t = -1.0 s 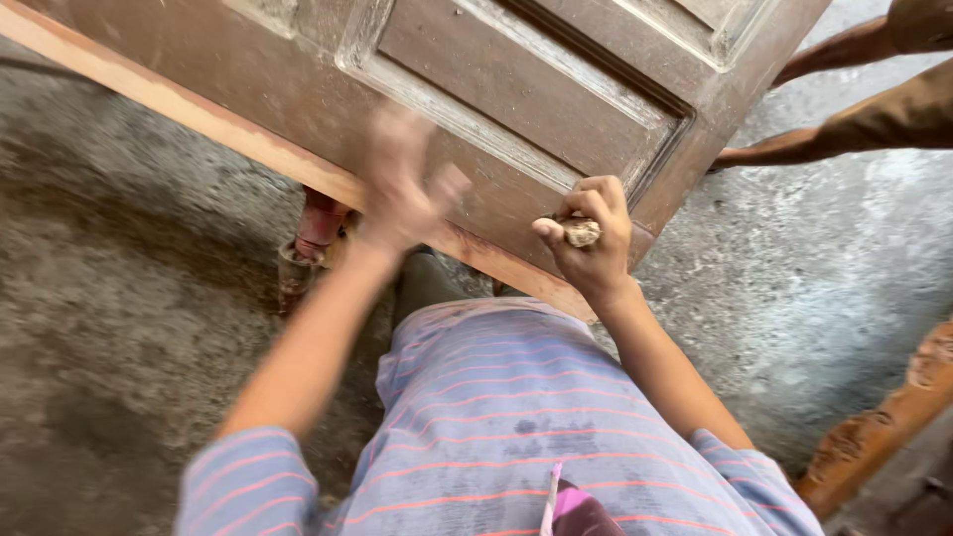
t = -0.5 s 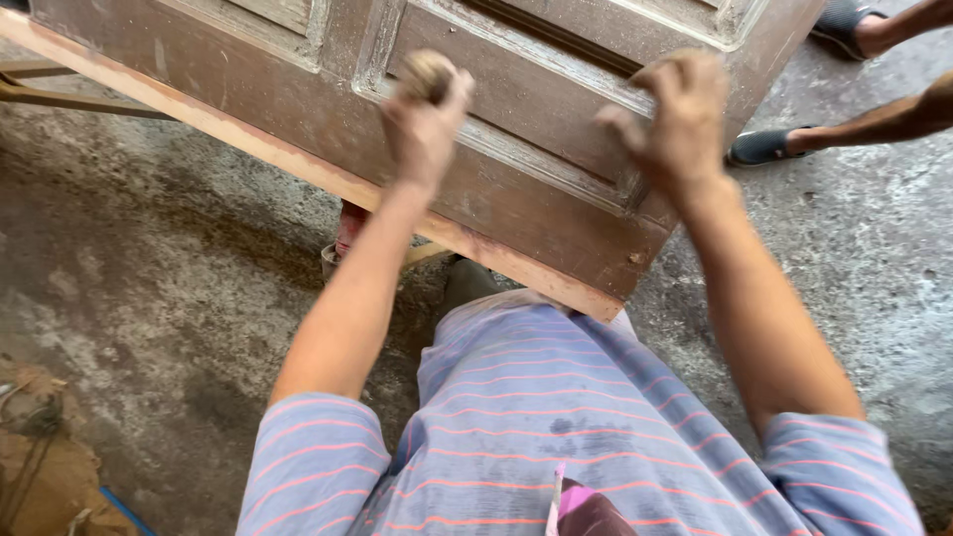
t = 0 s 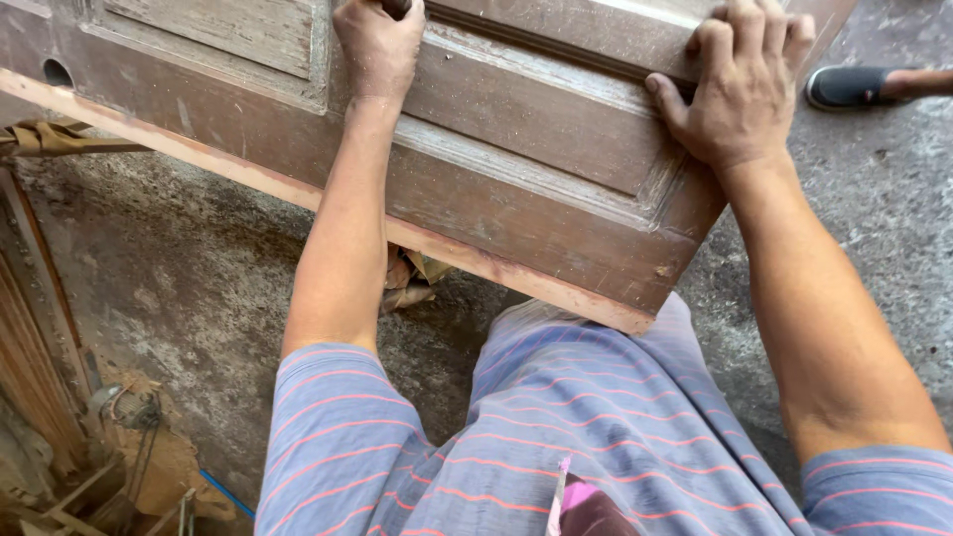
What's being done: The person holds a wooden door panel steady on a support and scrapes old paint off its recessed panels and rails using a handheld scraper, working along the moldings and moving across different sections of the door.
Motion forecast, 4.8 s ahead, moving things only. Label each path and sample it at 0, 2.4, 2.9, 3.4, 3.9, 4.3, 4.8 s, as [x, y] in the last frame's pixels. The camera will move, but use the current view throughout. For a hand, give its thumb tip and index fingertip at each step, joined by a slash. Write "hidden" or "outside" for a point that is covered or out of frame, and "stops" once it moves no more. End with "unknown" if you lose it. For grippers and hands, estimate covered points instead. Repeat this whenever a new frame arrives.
wooden-handled paint scraper: [395, 7] [539, 42] hidden hidden hidden [461, 26] [510, 26]
left hand: outside/[417, 4] [527, 23]/[527, 44] unknown
right hand: [679, 86]/[717, 56] [722, 89]/[771, 41] unknown

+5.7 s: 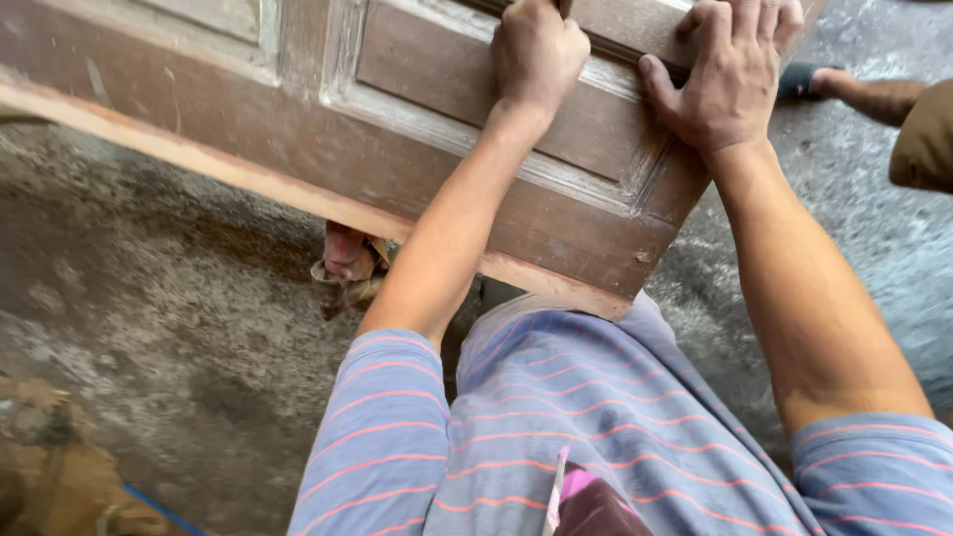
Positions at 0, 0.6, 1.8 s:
wooden-handled paint scraper: [563, 7] [548, 124] hidden
left hand: [546, 14]/[540, 19] [577, 129]/[562, 140] [446, 104]/[373, 79]
right hand: [669, 69]/[704, 36] [684, 28]/outside [462, 26]/[479, 36]

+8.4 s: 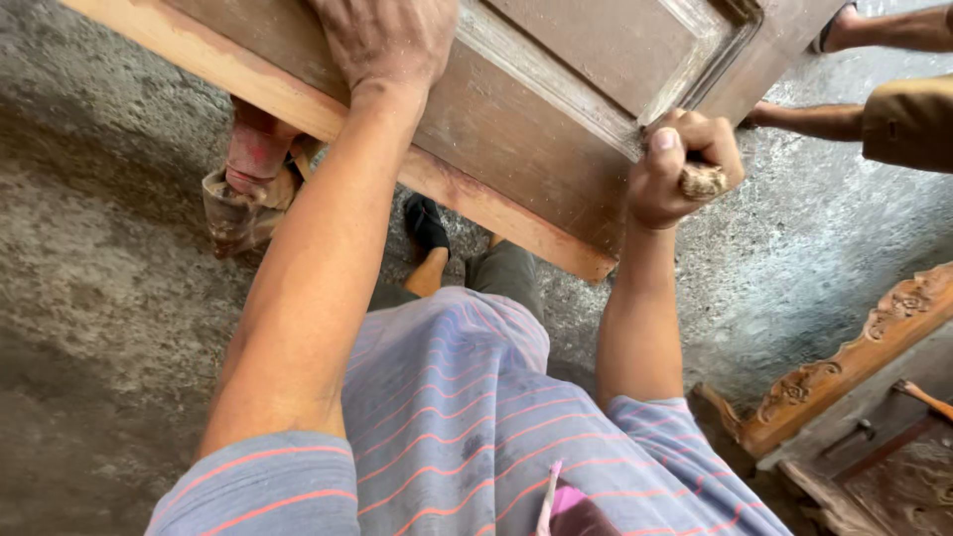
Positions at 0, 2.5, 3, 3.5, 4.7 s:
wooden-handled paint scraper: [688, 174] [727, 99] [539, 171] [477, 161] [630, 177]
right hand: [732, 78]/[719, 97] [694, 79]/[688, 105] [505, 137]/[535, 157] [459, 137]/[487, 145] [610, 135]/[623, 131]

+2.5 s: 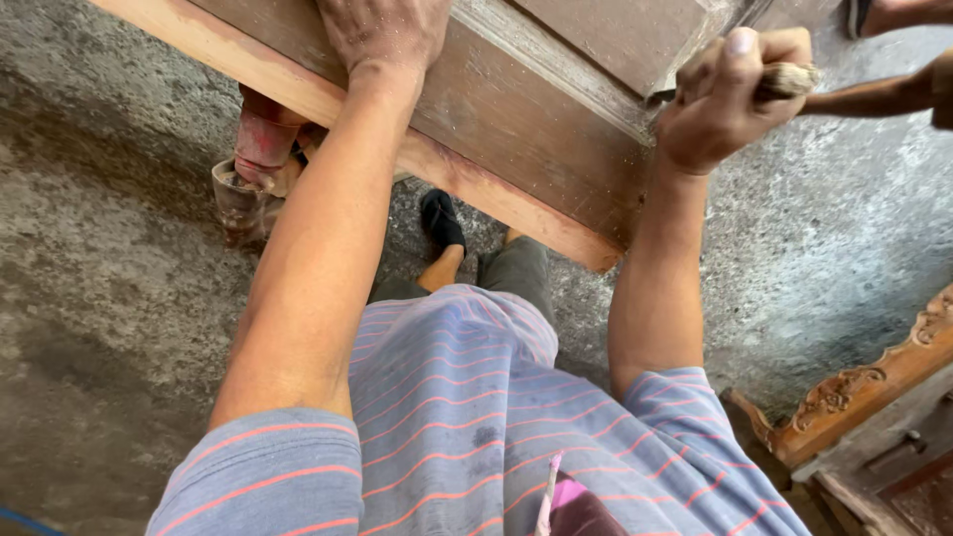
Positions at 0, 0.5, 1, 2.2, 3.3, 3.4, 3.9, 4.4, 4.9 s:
wooden-handled paint scraper: [752, 83] [554, 164] [491, 154] [651, 169] [567, 288] [539, 305] [658, 212] [622, 133] [582, 47]
right hand: [717, 63]/[710, 91] [518, 129]/[549, 149] [473, 131]/[501, 138] [630, 126]/[643, 121] [569, 250]/[576, 255] [543, 263]/[552, 269] [641, 171]/[651, 189] unknown

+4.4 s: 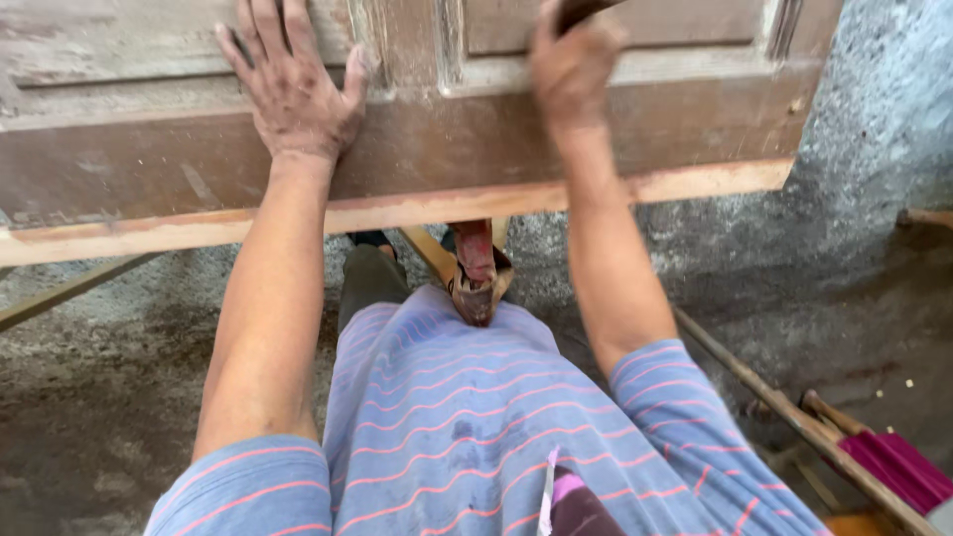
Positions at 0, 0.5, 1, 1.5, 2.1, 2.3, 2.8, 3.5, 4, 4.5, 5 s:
wooden-handled paint scraper: [675, 60] [599, 18] [563, 21] [565, 16] [706, 24] [716, 18] [632, 10] [656, 15] [665, 14] [674, 2] [687, 11]

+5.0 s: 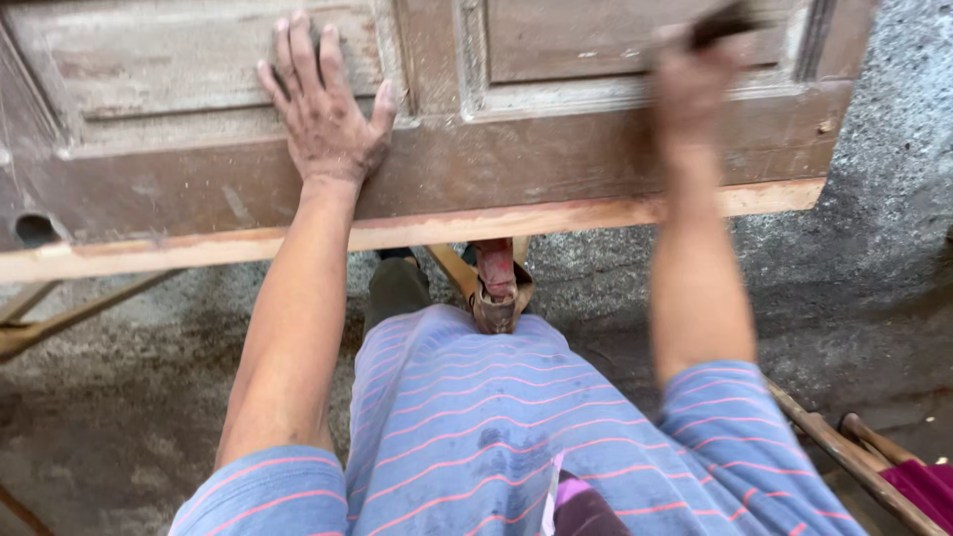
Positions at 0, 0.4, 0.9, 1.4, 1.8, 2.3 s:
wooden-handled paint scraper: [715, 27] [541, 29] [552, 24] [569, 25] [668, 2] [602, 21]
left hand: [387, 86]/[329, 30] [372, 78]/[312, 18] [386, 76]/[325, 16] [382, 81]/[322, 26] [396, 76]/[336, 28] [381, 76]/[321, 18]
right hand: [676, 19]/[670, 34] [534, 20]/[549, 48] [559, 11]/[571, 36] [579, 6]/[590, 25] outside [595, 1]/outside

